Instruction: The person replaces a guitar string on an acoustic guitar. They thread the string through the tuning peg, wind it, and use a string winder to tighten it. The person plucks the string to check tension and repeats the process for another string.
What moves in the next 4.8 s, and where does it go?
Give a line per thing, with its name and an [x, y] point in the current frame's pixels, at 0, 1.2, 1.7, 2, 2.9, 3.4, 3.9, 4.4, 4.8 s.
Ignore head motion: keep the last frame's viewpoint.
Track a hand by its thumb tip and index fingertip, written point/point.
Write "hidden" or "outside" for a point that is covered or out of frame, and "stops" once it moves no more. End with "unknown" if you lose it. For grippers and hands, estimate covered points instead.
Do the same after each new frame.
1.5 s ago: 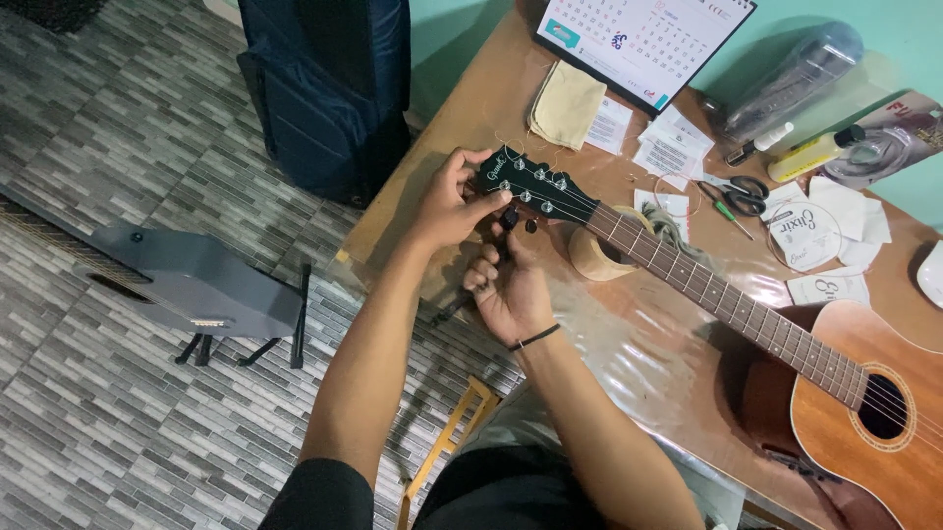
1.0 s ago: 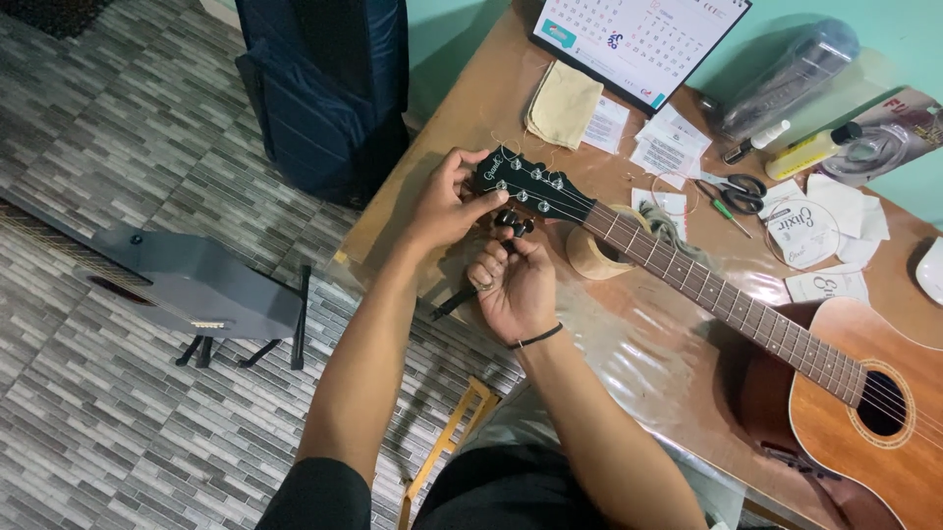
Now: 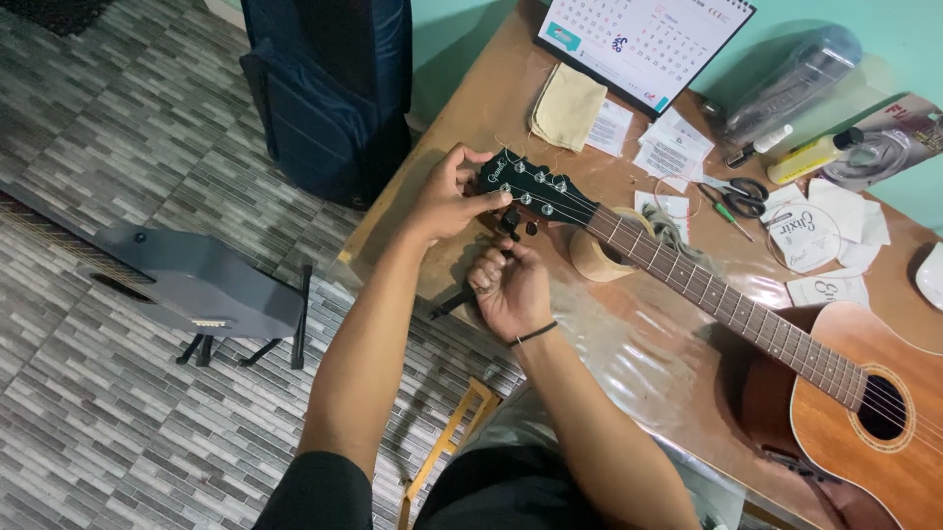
right hand: [511, 244]/[507, 244] [502, 244]/[499, 241] [508, 247]/[492, 223] [507, 241]/[481, 222] [511, 251]/[498, 254] [489, 233]/[472, 247] [505, 250]/[491, 254] [494, 234]/[477, 246] [484, 243]/[472, 249]

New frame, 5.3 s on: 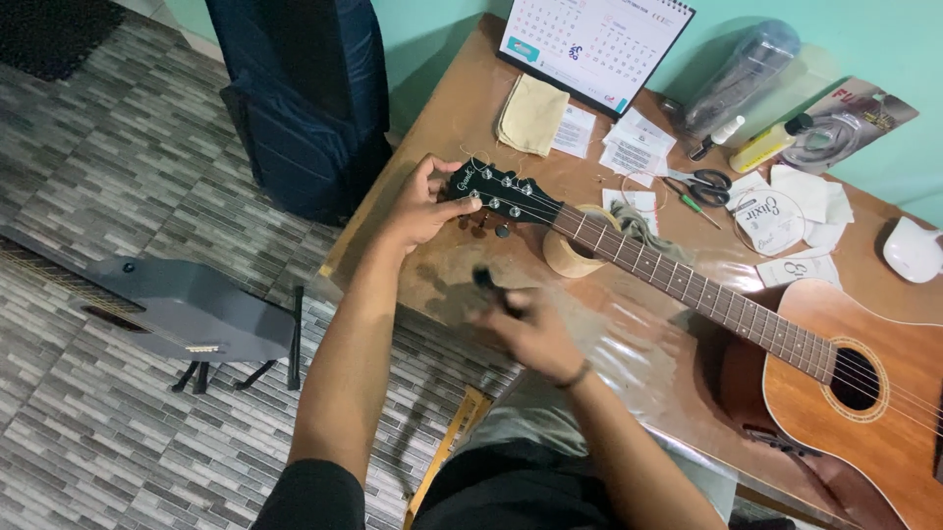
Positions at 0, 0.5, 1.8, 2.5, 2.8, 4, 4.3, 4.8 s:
black string winder: [498, 296] [698, 292] [658, 268] [664, 273] [730, 302] outside [869, 361] [559, 321]
left hand: [478, 206]/[456, 168] [497, 204]/[473, 146] [549, 220]/[545, 220] [559, 225]/[558, 222] [644, 268]/[638, 264] [776, 335]/[768, 329] [701, 276]/[698, 267] [483, 211]/[460, 206]
right hand: [481, 314]/[493, 332] [685, 296]/[678, 276] [629, 262]/[634, 248] [638, 263]/[647, 252] [712, 303]/[719, 286] [918, 423]/[940, 434] [817, 376]/[845, 383] [559, 283]/[553, 292]

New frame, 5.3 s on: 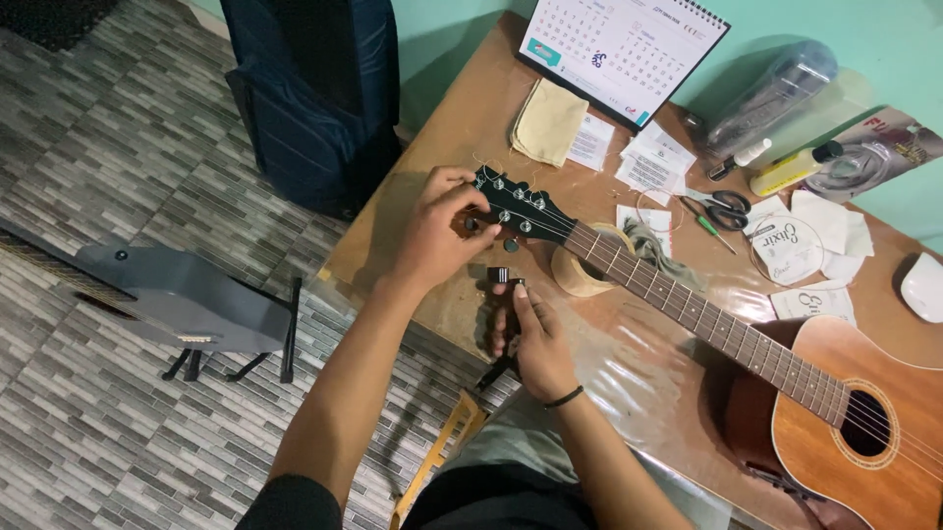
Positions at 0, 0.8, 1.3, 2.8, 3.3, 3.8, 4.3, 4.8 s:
black string winder: [510, 324] [487, 320] [484, 315] [462, 296] [470, 297] [442, 290] [463, 293] [467, 293]
left hand: [495, 230]/[479, 214] [492, 224]/[471, 163] [496, 222]/[482, 182] stops
right hand: [518, 285]/[493, 292] [497, 293]/[481, 308] [492, 286]/[481, 314] [477, 271]/[457, 265] [495, 267]/[476, 269] [459, 257]/[437, 256] [482, 272]/[464, 271] [489, 264]/[466, 267]

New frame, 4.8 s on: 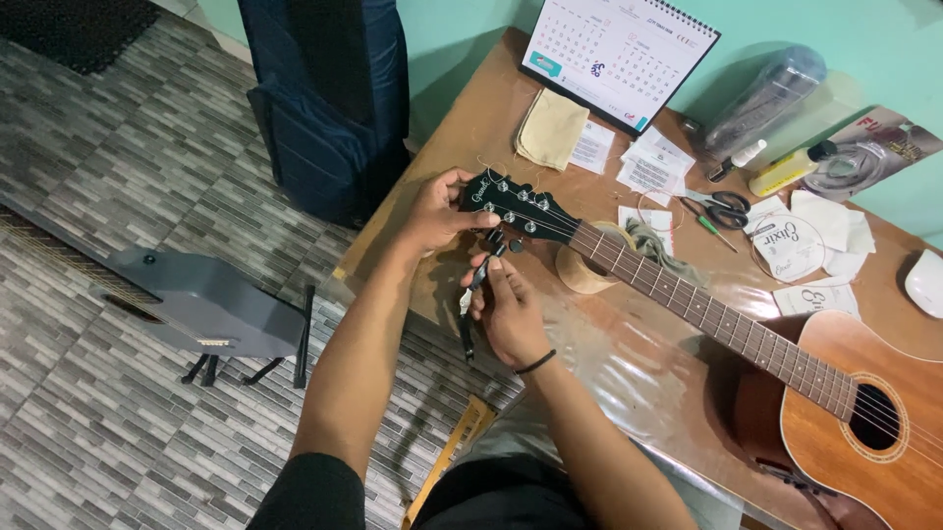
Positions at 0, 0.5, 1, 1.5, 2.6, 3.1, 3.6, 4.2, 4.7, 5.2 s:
black string winder: [474, 286] [465, 281] [470, 286] [468, 284] [487, 292] [493, 281] [495, 286] [485, 288] [476, 280] [456, 278]
left hand: [498, 220]/[481, 183] [500, 226]/[483, 182] [519, 228]/[495, 214] [511, 227]/[505, 218] [514, 220]/[514, 210] [515, 213]/[512, 209] [512, 212]/[509, 209] [511, 212]/[505, 212] [506, 211]/[508, 209] [497, 213]/[500, 214]
right hand: [495, 258]/[473, 261] [483, 249]/[457, 249] [487, 241]/[464, 257] [484, 252]/[463, 254] [503, 256]/[485, 258] [509, 247]/[496, 253] [499, 258]/[494, 251] [500, 260]/[485, 263] [498, 243]/[482, 254] [472, 242]/[456, 254]

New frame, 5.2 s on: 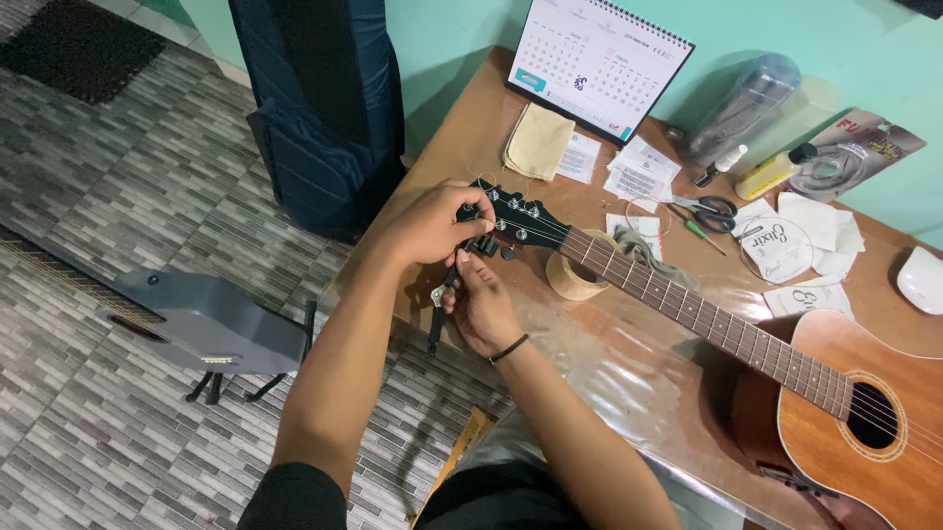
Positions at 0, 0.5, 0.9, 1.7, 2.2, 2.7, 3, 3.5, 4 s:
black string winder: [446, 289] [451, 291] [464, 297] [484, 302] [596, 359] [709, 242] [684, 251] [694, 269] [694, 269]
left hand: [481, 224]/[485, 225] [495, 229]/[497, 228] [498, 228]/[498, 223] [495, 228]/[495, 223] [493, 237]/[489, 225] [500, 256]/[492, 219] [592, 269]/[575, 217] [740, 378]/[750, 344] [801, 390]/[788, 336]
right hand: [461, 253]/[446, 265] [468, 260]/[454, 271] [482, 271]/[468, 277] [496, 276]/[482, 288] [586, 328]/[567, 354] [702, 255]/[696, 246] [679, 269]/[677, 250] [892, 403]/[882, 398] [919, 400]/[929, 417]

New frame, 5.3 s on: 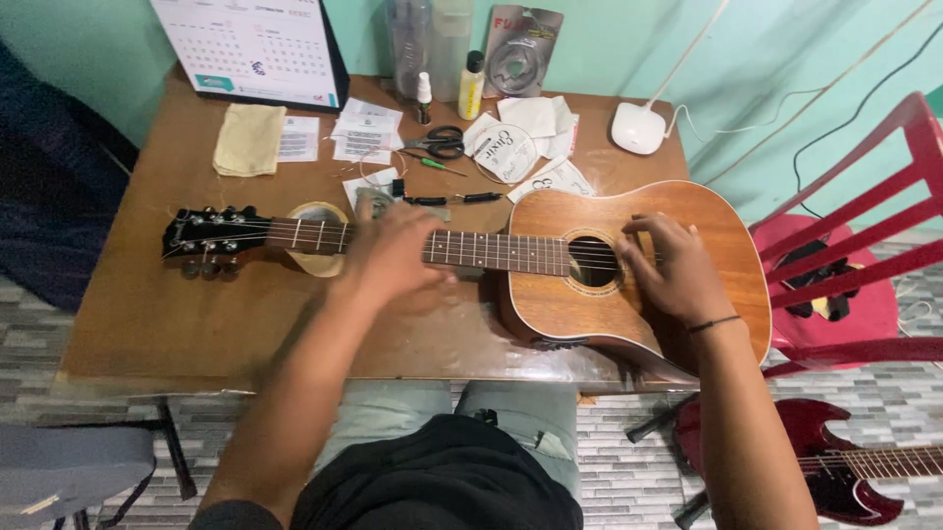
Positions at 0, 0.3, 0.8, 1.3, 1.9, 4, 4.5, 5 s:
wooden acoustic guitar: [536, 255] [536, 255] [516, 258] [510, 257] [497, 254] stops
coiled guitar string: [504, 155] [504, 155] [504, 155] [504, 155] [502, 154] [599, 215] [526, 336] [480, 370]
left hand: [451, 281]/[445, 233] [358, 286]/[358, 226] [315, 276]/[335, 222] [394, 312]/[409, 245] [365, 513]/[391, 491] unknown
right hand: [621, 246]/[624, 230] [646, 241]/[659, 224] [709, 272]/[730, 254] [671, 223]/[686, 213] [523, 153]/[519, 150] [618, 169]/[621, 153] [565, 312]/[568, 300] [496, 359]/[481, 346]

